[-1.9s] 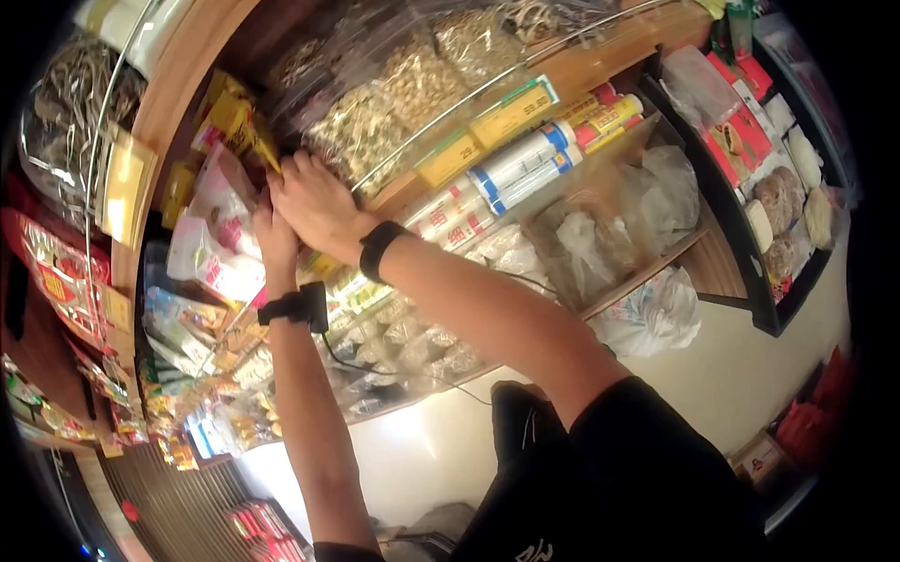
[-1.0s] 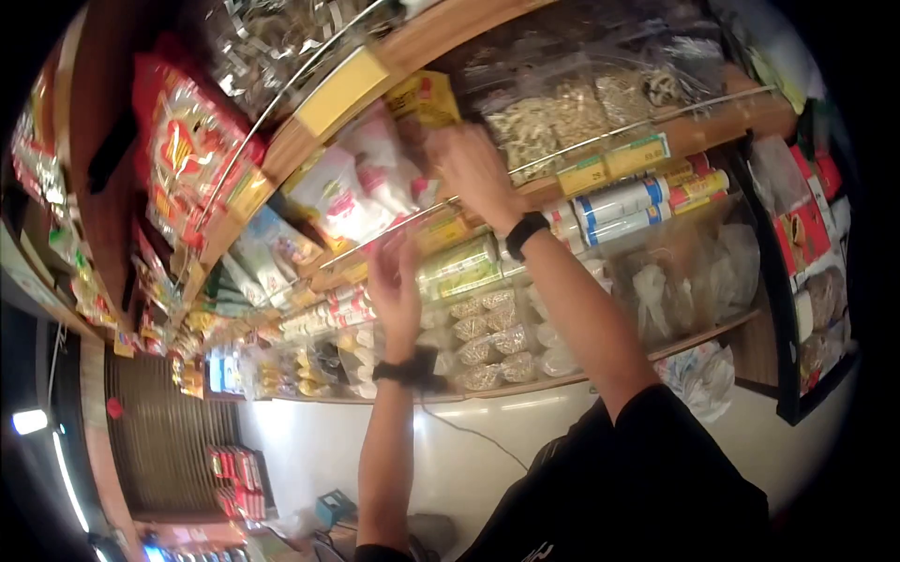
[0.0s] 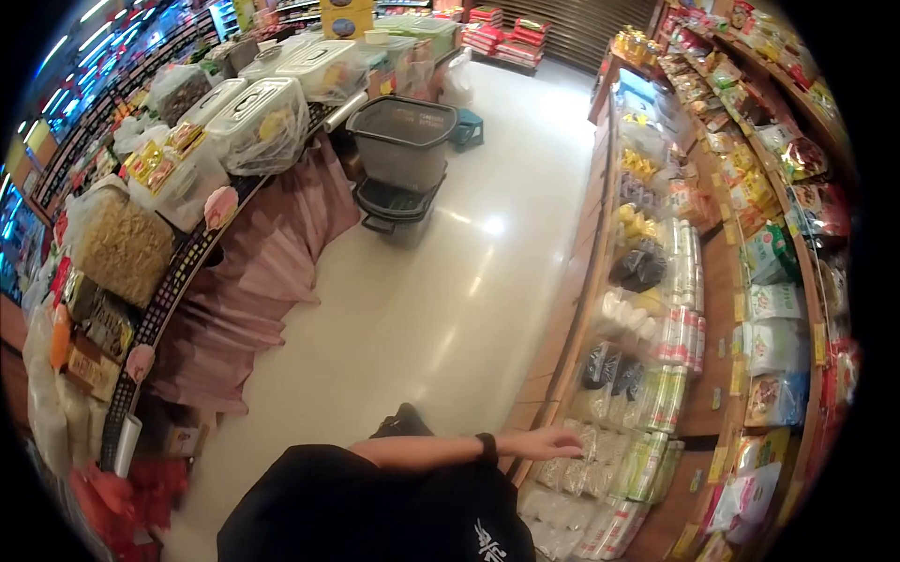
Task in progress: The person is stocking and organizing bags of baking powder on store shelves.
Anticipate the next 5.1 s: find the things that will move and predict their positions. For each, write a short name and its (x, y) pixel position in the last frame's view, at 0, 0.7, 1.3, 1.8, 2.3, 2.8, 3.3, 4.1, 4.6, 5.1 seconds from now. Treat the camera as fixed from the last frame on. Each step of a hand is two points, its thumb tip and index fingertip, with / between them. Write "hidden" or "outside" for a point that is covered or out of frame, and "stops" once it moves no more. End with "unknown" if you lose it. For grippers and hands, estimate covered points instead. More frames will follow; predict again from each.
yellow baking powder packet: (672, 529) (543, 399) (420, 335) (293, 312) (294, 251) (303, 183) (272, 167) (236, 126) (219, 119) (190, 125)
left hand: (576, 454)/(581, 448) (521, 407)/(521, 404) (389, 371)/(394, 352) (276, 314)/(274, 305) (280, 245)/(278, 243) (289, 190)/(285, 184) (261, 173)/(263, 175) (188, 142)/(180, 129) (183, 145)/(170, 141) (179, 148)/(168, 148)
right hand: (701, 523)/(714, 532) (525, 438)/(532, 414) (411, 368)/(417, 360) (302, 312)/(302, 302) (303, 235)/(304, 225) (303, 181)/(300, 181) (274, 169)/(276, 164) (236, 131)/(241, 129) (222, 123)/(223, 122) (194, 128)/(192, 127)

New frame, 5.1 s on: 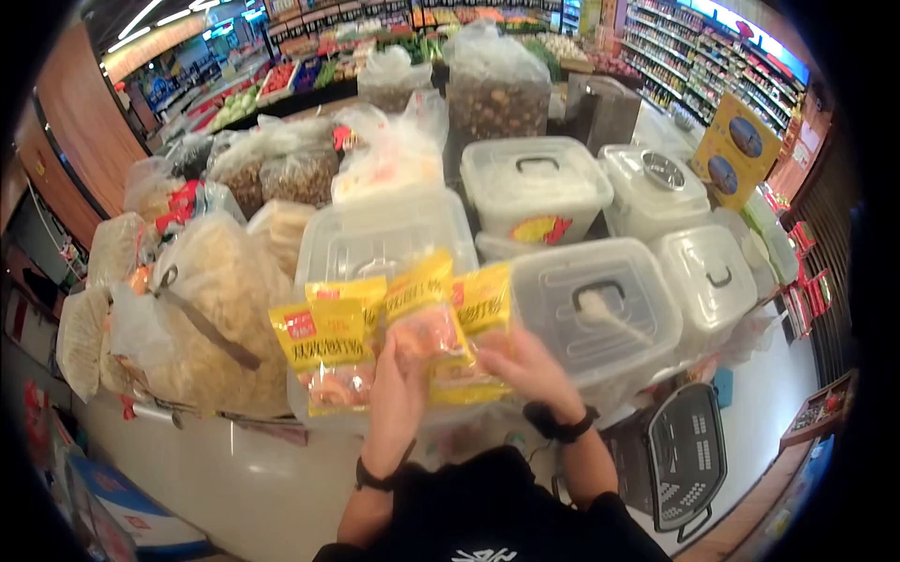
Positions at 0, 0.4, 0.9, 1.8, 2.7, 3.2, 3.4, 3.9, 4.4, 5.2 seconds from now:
yellow baking powder packet: (478, 318) (474, 318) (463, 327) (468, 330) (463, 330) (468, 329) (469, 330) (470, 333) (464, 337) (468, 330)
left hand: (416, 366)/(392, 332) (426, 377)/(398, 347) (414, 381)/(393, 352) (430, 391)/(397, 350) (439, 392)/(404, 348) stops
right hand: (481, 358)/(479, 327) (465, 366)/(472, 341) (452, 373)/(461, 347) (448, 366)/(466, 349) (444, 360)/(451, 346) (447, 361)/(460, 355) (450, 363)/(456, 356) (454, 364)/(467, 351) (445, 369)/(455, 358) (452, 362)/(474, 343)

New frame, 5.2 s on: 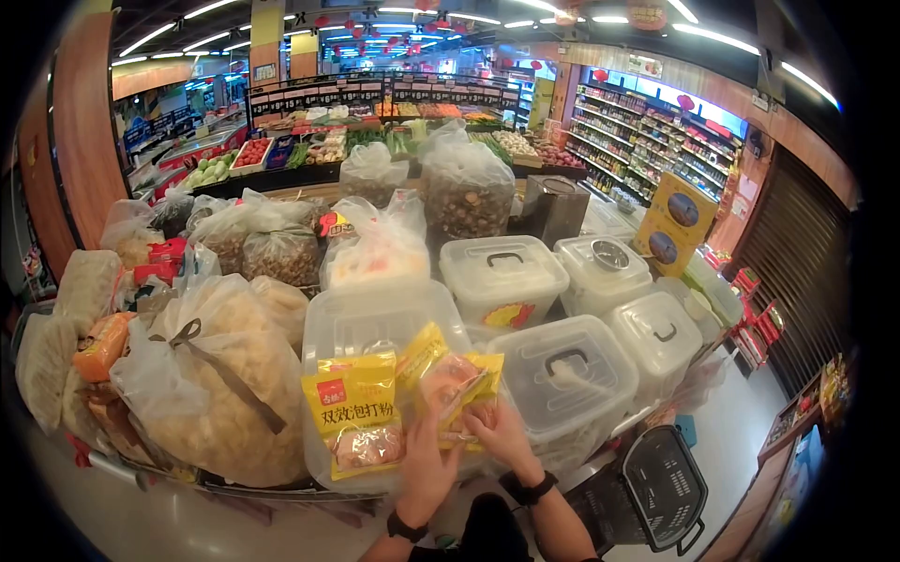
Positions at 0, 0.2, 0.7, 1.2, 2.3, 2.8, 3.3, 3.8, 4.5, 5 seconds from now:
yellow baking powder packet: (478, 391) (475, 388) (480, 391) (495, 394) (500, 401) (462, 403) (464, 406) (469, 468) outside hidden
yellow baking powder packet: (442, 377) (441, 374) (444, 375) (450, 377) (454, 378) (431, 378) (427, 390) (454, 450) (454, 450) hidden
left hand: (463, 444)/(433, 406) (462, 445)/(434, 406) (464, 445)/(436, 407) (464, 445)/(438, 409) (467, 451)/(443, 415) (453, 446)/(434, 418) (458, 443)/(434, 424) (463, 521)/(443, 518) unknown
right hand: (468, 416)/(482, 401) (468, 416)/(479, 406) (472, 415)/(481, 409) (473, 416)/(485, 406) (473, 420)/(503, 380) (460, 409)/(468, 384) (469, 410)/(473, 380) (467, 442)/(466, 415) unknown

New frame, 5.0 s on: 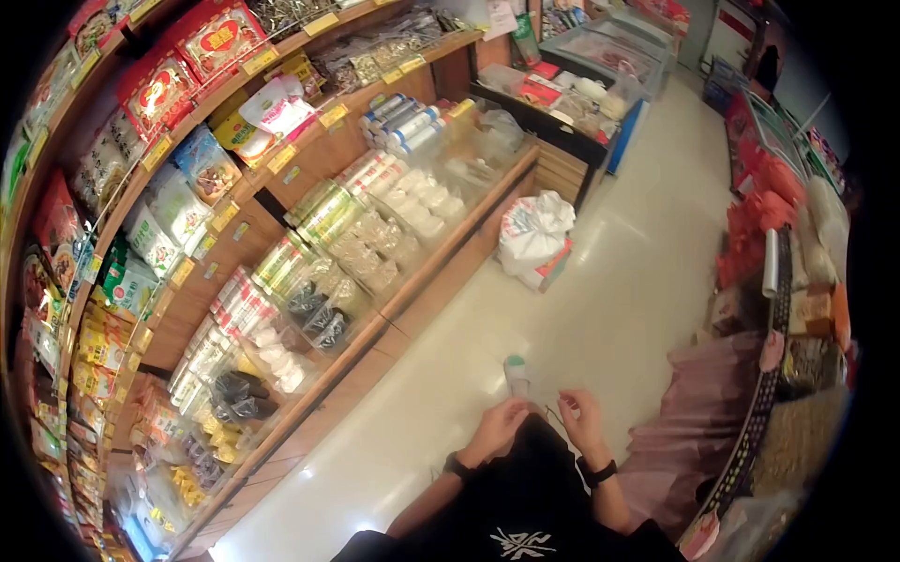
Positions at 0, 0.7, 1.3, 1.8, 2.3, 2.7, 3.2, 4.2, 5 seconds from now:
yellow baking powder packet: (300, 76) (300, 76) (300, 76) (315, 69) (333, 63) (348, 58) (380, 124) (548, 342) (595, 508)
left hand: (524, 412)/(525, 402) (497, 292)/(492, 286) (377, 129)/(376, 125) (317, 80)/(310, 87) (315, 84)/(309, 91) (331, 76)/(328, 81) (376, 128)/(375, 131) (585, 329)/(574, 343) (617, 479)/(611, 489)
right hand: (562, 404)/(563, 395) (521, 234)/(511, 224) (376, 108)/(364, 106) (302, 77)/(301, 75) (305, 66)/(303, 69) (357, 52)/(355, 54) (397, 120)/(388, 127) (561, 324)/(556, 337) (602, 482)/(593, 497)

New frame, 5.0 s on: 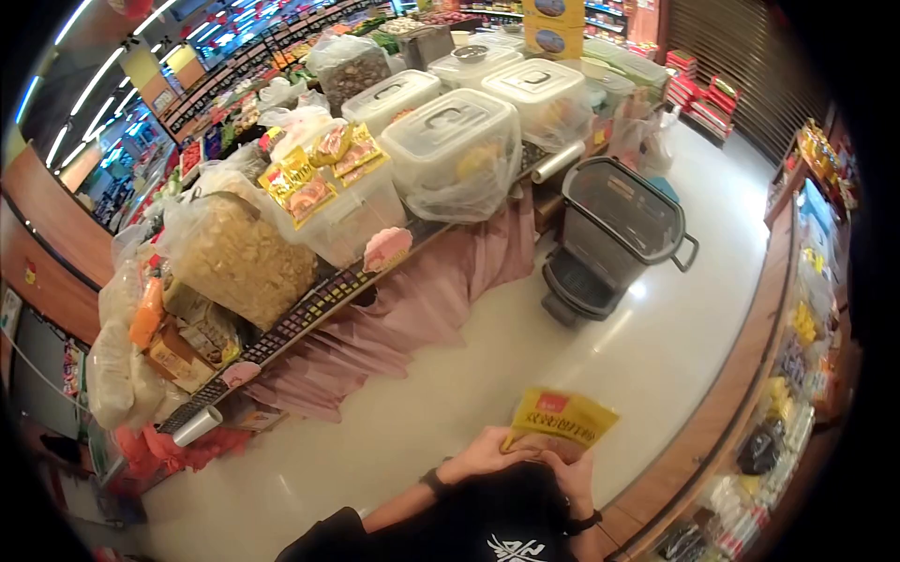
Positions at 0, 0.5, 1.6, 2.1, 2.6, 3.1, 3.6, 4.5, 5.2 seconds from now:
yellow baking powder packet: (558, 429) (534, 271) (375, 126) (348, 123) (340, 128) (341, 132) (352, 133) (349, 136) (332, 142)
left hand: (530, 454)/(532, 438) (550, 280)/(530, 266) (342, 141)/(331, 129) (327, 147)/(324, 144) (355, 164)/(342, 151) (369, 174)/(355, 155) (374, 177)/(355, 155) (377, 183)/(349, 148) (351, 168)/(332, 151)
right hand: (543, 454)/(553, 437) (542, 308)/(542, 301) (387, 130)/(388, 129) (362, 133)/(362, 129) (357, 145)/(361, 132) (360, 158)/(356, 144) (410, 190)/(408, 171) (392, 154)/(389, 141) (348, 153)/(350, 144)

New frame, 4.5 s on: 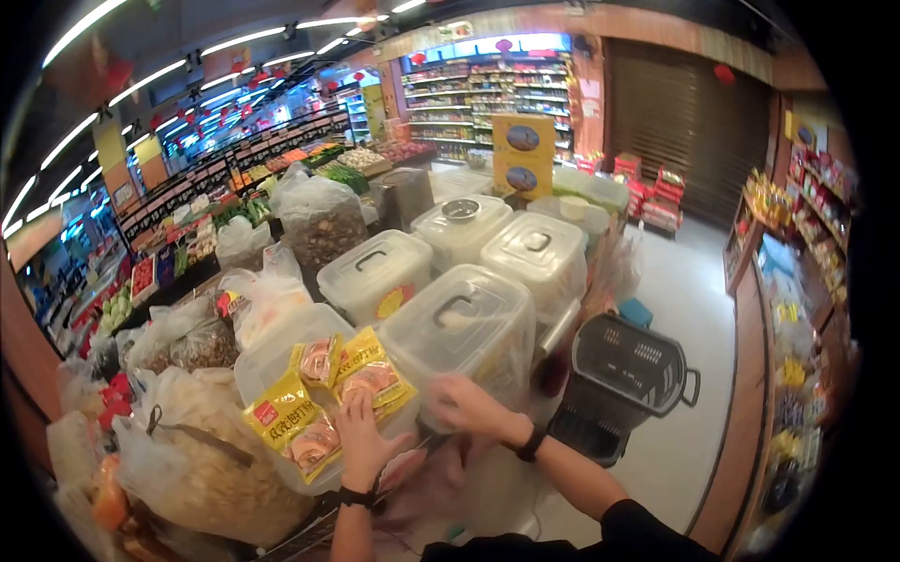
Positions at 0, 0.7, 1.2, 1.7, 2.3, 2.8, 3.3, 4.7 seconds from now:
yellow baking powder packet: (370, 377) (342, 371) (341, 369) stops
left hand: (411, 434)/(369, 389) (375, 419)/(344, 392) (373, 418)/(344, 392) (380, 419)/(352, 393) stops
right hand: (436, 407)/(428, 386) (358, 383)/(357, 368) (358, 379)/(359, 363) stops

